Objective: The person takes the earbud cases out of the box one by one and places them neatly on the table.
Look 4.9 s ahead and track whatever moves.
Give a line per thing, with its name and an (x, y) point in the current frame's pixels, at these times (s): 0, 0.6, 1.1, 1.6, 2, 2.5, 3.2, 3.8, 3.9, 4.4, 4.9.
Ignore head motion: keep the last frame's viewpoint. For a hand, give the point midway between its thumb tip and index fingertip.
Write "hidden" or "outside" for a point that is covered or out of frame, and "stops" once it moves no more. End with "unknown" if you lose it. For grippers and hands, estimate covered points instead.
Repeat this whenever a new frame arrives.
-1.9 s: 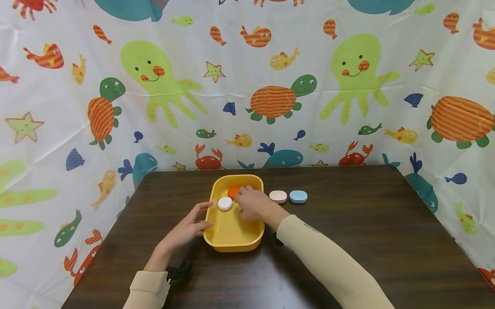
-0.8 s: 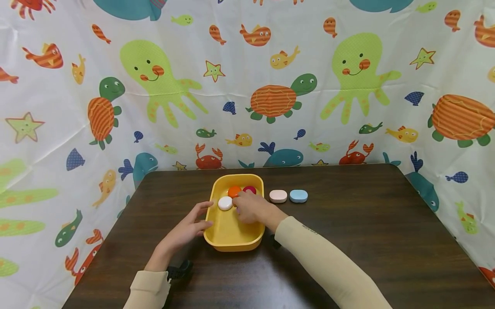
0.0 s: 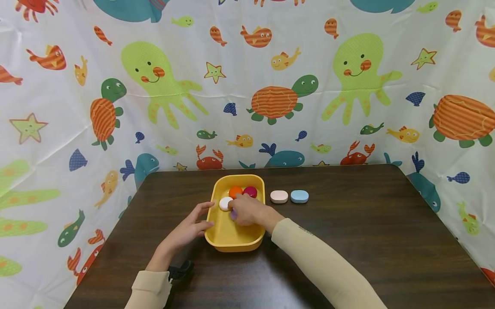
purple earbud case: (234, 215) (233, 212) (236, 209) (241, 205) (246, 202) (252, 199) (264, 194) (272, 190) (274, 189) (284, 188) (293, 187)
right hand: (216, 214) (216, 212) (220, 209) (224, 206) (227, 204) (233, 201) (244, 195) (252, 191) (254, 191) (263, 189) (274, 188)

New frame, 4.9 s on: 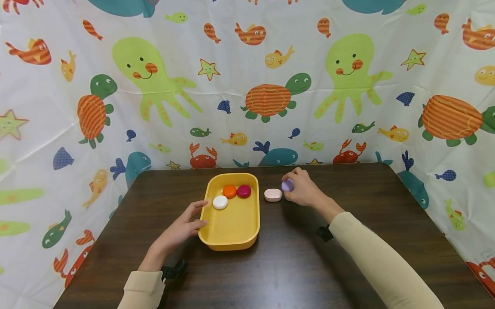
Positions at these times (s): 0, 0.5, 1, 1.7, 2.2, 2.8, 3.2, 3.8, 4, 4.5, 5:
purple earbud case: (287, 185) (297, 185) (304, 187) (309, 192) (312, 194) stops
right hand: (268, 187) (278, 186) (285, 188) (290, 193) (292, 194) (289, 191) (281, 189) (269, 187) (265, 187) (255, 187) (245, 186)

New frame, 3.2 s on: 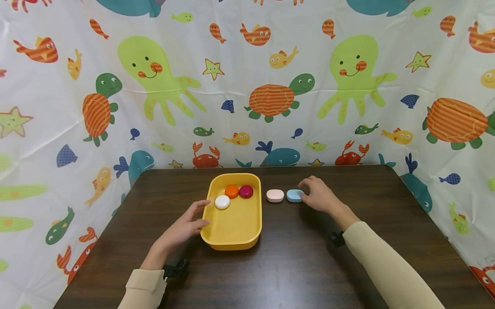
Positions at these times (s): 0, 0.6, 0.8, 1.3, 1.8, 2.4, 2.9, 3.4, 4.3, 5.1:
right hand: (284, 190) (271, 187) (267, 188) (257, 187) (247, 186) (237, 186) (231, 185) (227, 184) (220, 190) (218, 192)

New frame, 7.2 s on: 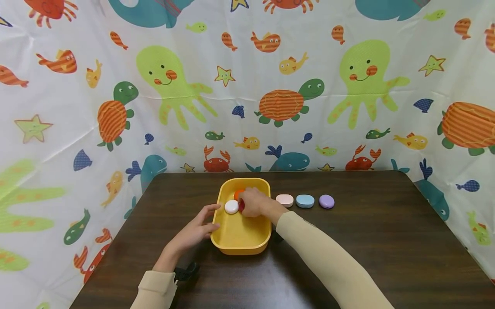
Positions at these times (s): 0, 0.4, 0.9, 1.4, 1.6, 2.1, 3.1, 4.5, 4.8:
magenta earbud case: (241, 205) (241, 201) (242, 196) (248, 196) (252, 198) (261, 200) (277, 204) (283, 214) (283, 216)
right hand: (227, 208) (225, 203) (225, 199) (230, 198) (234, 201) (242, 203) (257, 205) (264, 214) (264, 216)

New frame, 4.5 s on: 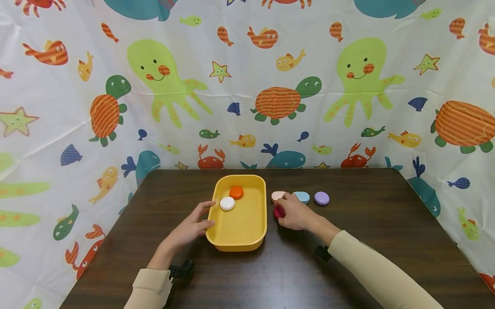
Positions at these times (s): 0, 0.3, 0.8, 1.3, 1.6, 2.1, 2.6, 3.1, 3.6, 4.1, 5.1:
right hand: (260, 212) (260, 214) (261, 215) (260, 207) (257, 200) (248, 193) (238, 190) (229, 191) (223, 192) (221, 193) (218, 201)

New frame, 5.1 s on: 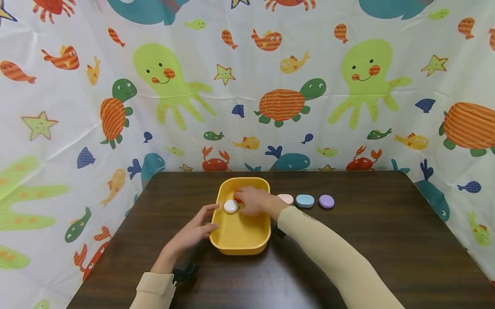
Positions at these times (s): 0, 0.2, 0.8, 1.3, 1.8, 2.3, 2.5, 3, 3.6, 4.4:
orange earbud case: (238, 197) (238, 198) (240, 203) (239, 204) (241, 207) (242, 209) (242, 208) (243, 208) (245, 209) (253, 208)
right hand: (222, 203) (223, 205) (224, 205) (225, 206) (227, 209) (227, 210) (227, 210) (225, 208) (227, 210) (233, 209)

